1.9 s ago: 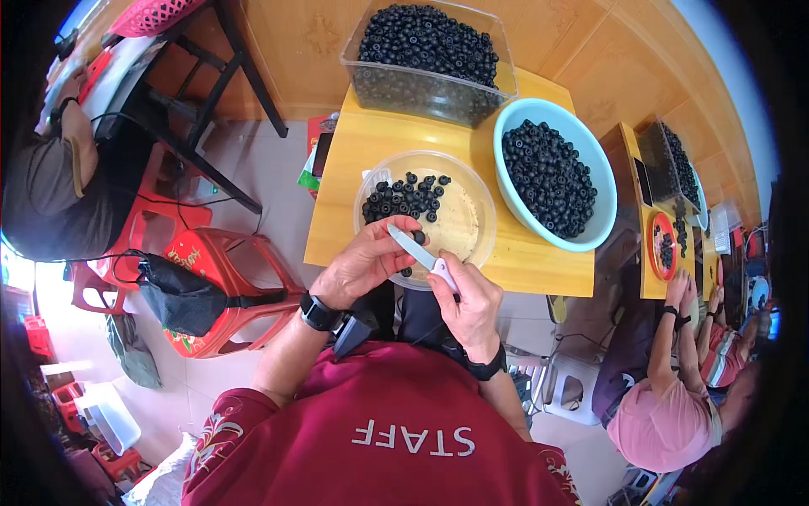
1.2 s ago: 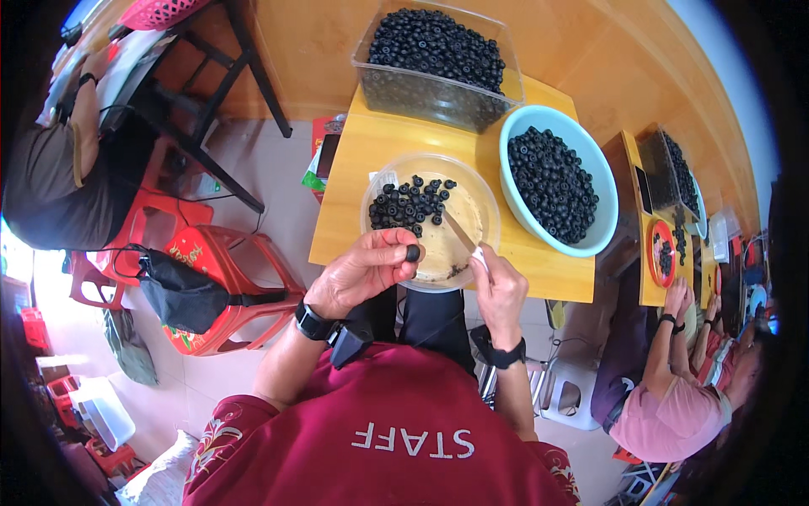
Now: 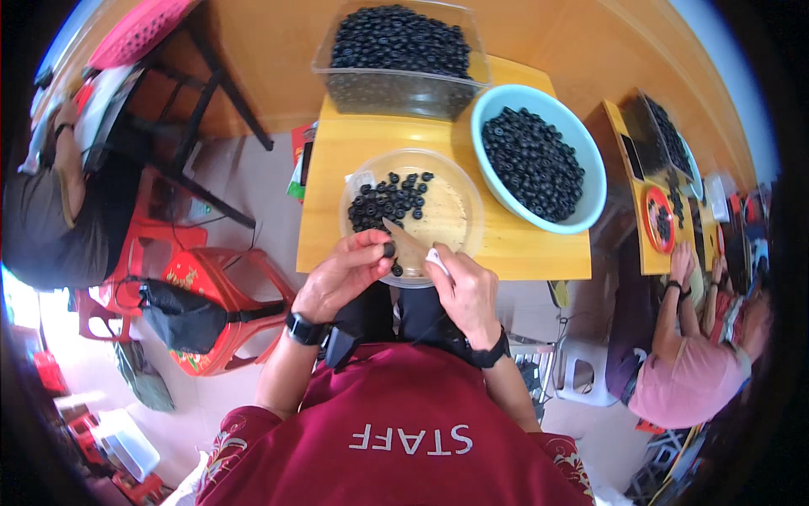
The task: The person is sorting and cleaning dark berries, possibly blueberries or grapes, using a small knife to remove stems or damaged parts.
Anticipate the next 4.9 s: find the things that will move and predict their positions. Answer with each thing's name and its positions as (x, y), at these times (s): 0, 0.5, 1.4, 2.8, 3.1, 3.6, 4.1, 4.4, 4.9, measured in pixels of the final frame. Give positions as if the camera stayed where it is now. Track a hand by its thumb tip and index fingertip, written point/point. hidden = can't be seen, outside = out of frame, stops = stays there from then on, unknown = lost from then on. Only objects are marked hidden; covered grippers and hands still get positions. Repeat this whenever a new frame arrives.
small white-handled knife: (422, 250) (449, 253) (463, 248) (417, 253) (451, 237) (450, 246) (474, 253) (484, 255) (472, 253)
dark berry: (388, 249) (483, 162) hidden hidden hidden hidden hidden hidden hidden
dark berry: hidden hidden hidden (398, 236) (391, 258) (385, 233) hidden hidden hidden
left hand: (376, 249)/(384, 240) (474, 164)/(476, 149) (410, 218)/(415, 210) (383, 236)/(392, 228) (381, 248)/(389, 243) (385, 235)/(387, 220) (435, 174)/(433, 170) (492, 139)/(493, 125) (412, 202)/(416, 193)
right hand: (429, 266)/(437, 252) (453, 270)/(458, 266) (465, 266)/(471, 255) (420, 271)/(429, 246) (455, 250)/(459, 236) (451, 260)/(460, 247) (473, 269)/(480, 258) (486, 273)/(491, 262) (473, 272)/(481, 261)

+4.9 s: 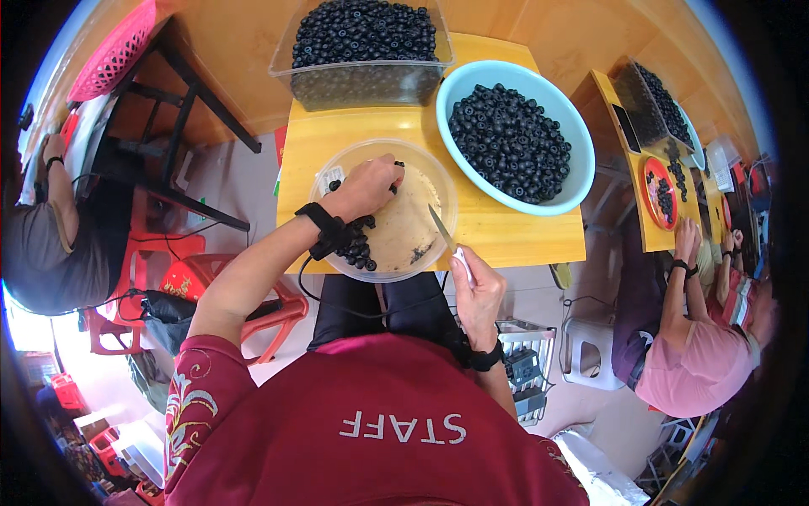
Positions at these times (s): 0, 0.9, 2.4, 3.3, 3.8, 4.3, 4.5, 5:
small white-handled knife: (450, 242) (416, 243) (421, 230) (454, 240) (453, 243) stops
dark berry: (393, 190) (377, 220) (356, 238) hidden hidden hidden hidden hidden
left hand: (389, 193)/(392, 184) (368, 226)/(376, 211) (342, 238)/(351, 224) (447, 120)/(456, 108) (387, 192)/(389, 182) (382, 194)/(388, 187) (379, 196)/(385, 189) (378, 197)/(381, 188)
right hand: (452, 262)/(460, 250) (417, 260)/(428, 241) (425, 245)/(433, 230) (455, 259)/(462, 249) (457, 263)/(464, 251) (455, 267)/(463, 255) stops

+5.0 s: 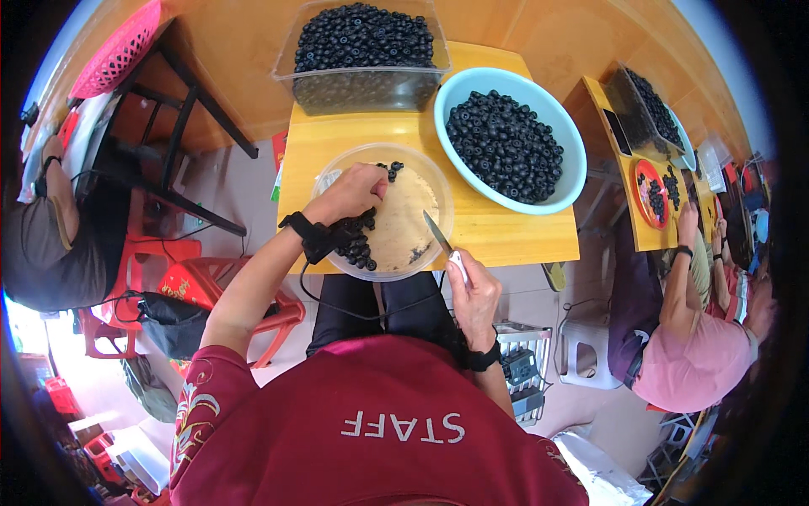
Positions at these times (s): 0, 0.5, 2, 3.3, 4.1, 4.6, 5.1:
small white-handled knife: (446, 247) (411, 239) (426, 235) (428, 239) (427, 233) (391, 247) (392, 247)
dark berry: hidden (372, 222) (352, 233) hidden hidden hidden hidden
dark berry: hidden hidden hidden hidden (375, 208) (372, 225) (366, 231)
left hand: (376, 201)/(379, 192) (360, 222)/(369, 212) (339, 233)/(348, 221) (393, 178)/(389, 166) (366, 209)/(379, 199) (356, 226)/(368, 212) (352, 234)/(359, 225)
right hand: (448, 265)/(458, 252) (416, 257)/(426, 239) (429, 251)/(437, 237) (431, 255)/(439, 245) (427, 250)/(436, 237) (394, 264)/(402, 242) (397, 263)/(403, 242)

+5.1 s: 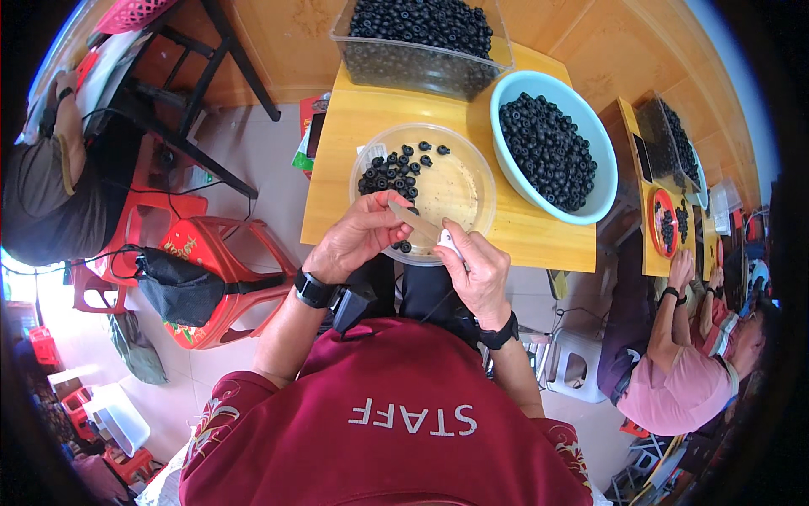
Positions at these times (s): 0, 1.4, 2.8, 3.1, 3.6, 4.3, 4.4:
small white-handled knife: (434, 231) (452, 229) (475, 222) (439, 231) (431, 235) (458, 222) (459, 221)
dark berry: hidden hidden (431, 172) (418, 200) (410, 210) (401, 217) (400, 216)
left hand: (397, 213)/(405, 204) (528, 143)/(529, 135) (421, 167)/(428, 162) (399, 198)/(415, 190) (394, 206)/(406, 199) (388, 214)/(400, 205) (387, 213)/(398, 204)
right hand: (436, 249)/(447, 228) (451, 243)/(460, 236) (472, 240)/(482, 227) (442, 248)/(455, 228) (430, 253)/(444, 229) (464, 237)/(473, 222) (462, 237)/(471, 223)

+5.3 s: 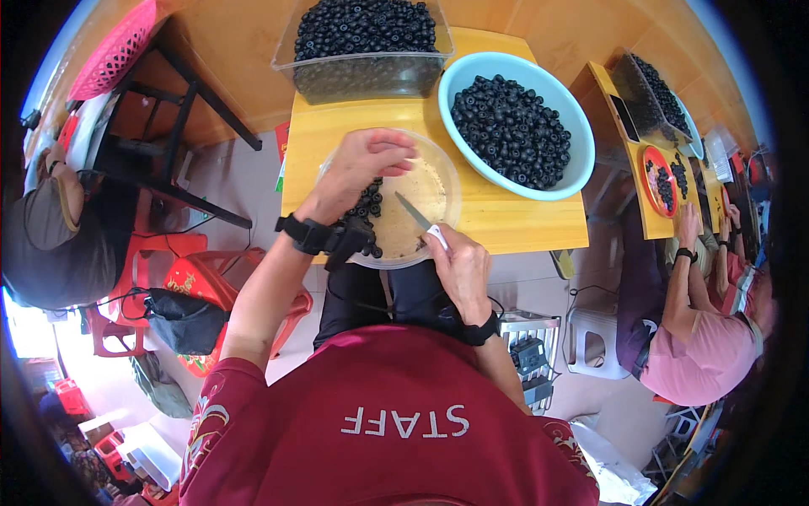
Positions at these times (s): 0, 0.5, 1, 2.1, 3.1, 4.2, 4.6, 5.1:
small white-handled knife: (426, 225) (432, 218) (435, 216) (392, 234) (426, 213) (430, 219) stops
dark berry: (390, 166) (390, 166) (387, 159) (363, 211) (354, 219) hidden hidden hidden
left hand: (408, 152)/(415, 146) (384, 170)/(391, 159) (388, 168)/(391, 159) (352, 211)/(367, 201) (345, 217)/(357, 207) (347, 188)/(347, 172) (366, 204)/(374, 190) (363, 204)/(374, 192)
right hand: (429, 238)/(437, 235) (436, 234)/(441, 228) (435, 231)/(443, 224) (396, 253)/(405, 226) (433, 228)/(442, 215) (432, 234)/(440, 226) stops

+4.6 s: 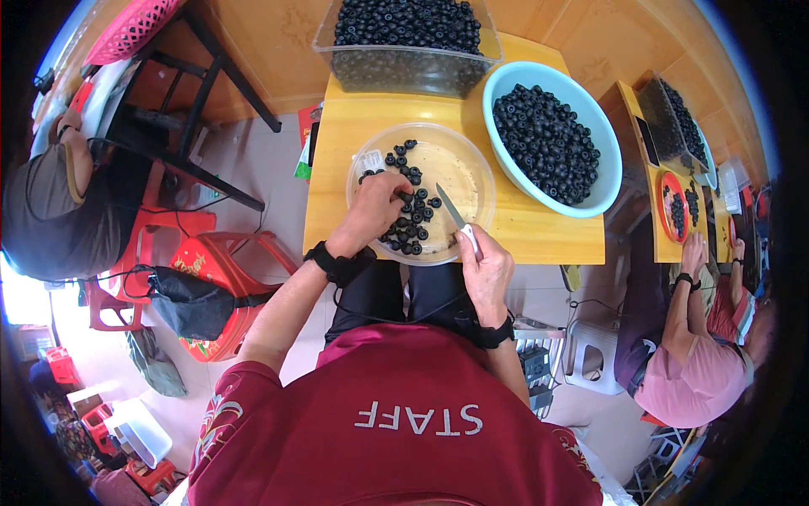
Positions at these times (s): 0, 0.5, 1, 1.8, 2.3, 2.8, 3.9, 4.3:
small white-handled knife: (460, 221) (463, 224) (430, 234) (463, 213) (461, 225) (458, 233) (487, 234) (490, 238)
dark berry: (403, 196) (408, 202) (409, 210) (401, 230) (396, 215) hidden hidden hidden
left hand: (396, 201)/(405, 187) (399, 202)/(409, 190) (393, 211)/(406, 199) (387, 225)/(395, 217) (381, 215)/(390, 201) (379, 209)/(375, 203) (431, 200)/(432, 190) (434, 205)/(436, 195)
right hand: (460, 237)/(468, 230) (464, 239)/(472, 230) (431, 253)/(444, 232) (462, 234)/(471, 217) (463, 240)/(472, 227) (459, 247)/(467, 236) (490, 255)/(497, 244) (492, 257)/(499, 245)

